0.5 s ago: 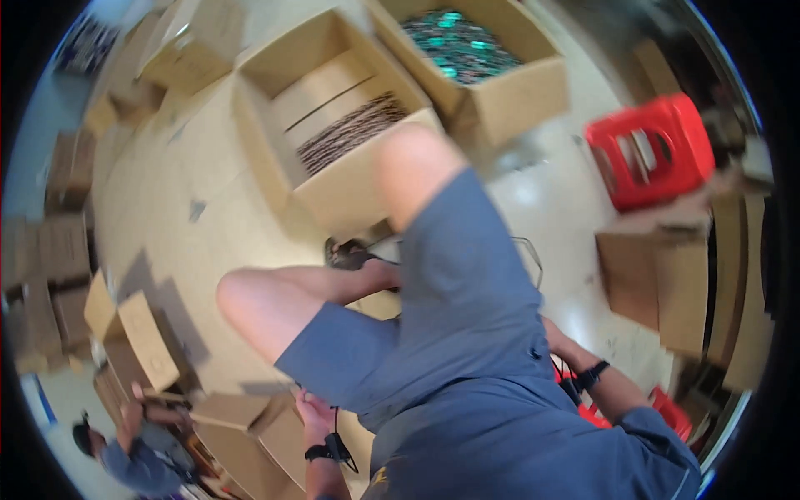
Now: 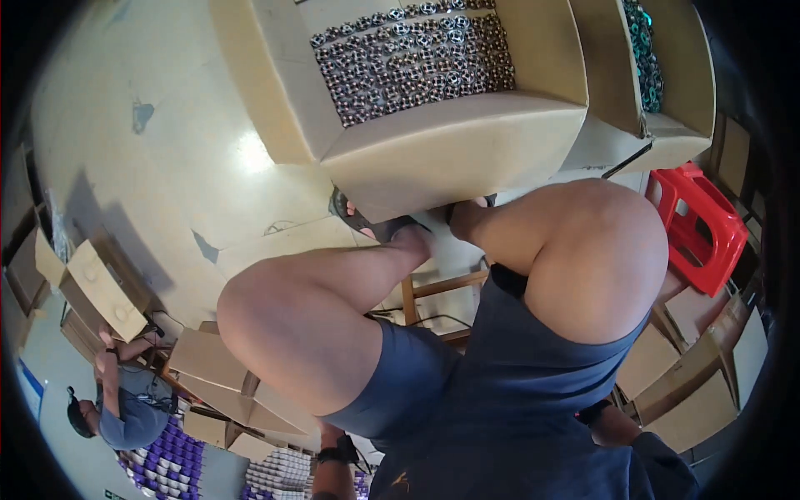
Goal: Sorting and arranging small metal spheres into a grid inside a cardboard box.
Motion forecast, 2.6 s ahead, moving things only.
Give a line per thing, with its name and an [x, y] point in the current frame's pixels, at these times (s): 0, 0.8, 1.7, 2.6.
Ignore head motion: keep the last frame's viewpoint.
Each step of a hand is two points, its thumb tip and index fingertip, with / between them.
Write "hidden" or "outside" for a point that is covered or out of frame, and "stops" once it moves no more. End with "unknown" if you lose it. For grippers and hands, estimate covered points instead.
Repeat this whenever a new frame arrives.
wooden stool: [442, 306] [438, 313] [457, 322] hidden
left hand: [302, 353]/[316, 351] [454, 259]/[413, 294] [402, 429]/[401, 438] [341, 345]/[349, 344]
right hand: [505, 228]/[536, 228] [509, 237]/[549, 238] [455, 256]/[455, 257] [536, 336]/[535, 325]

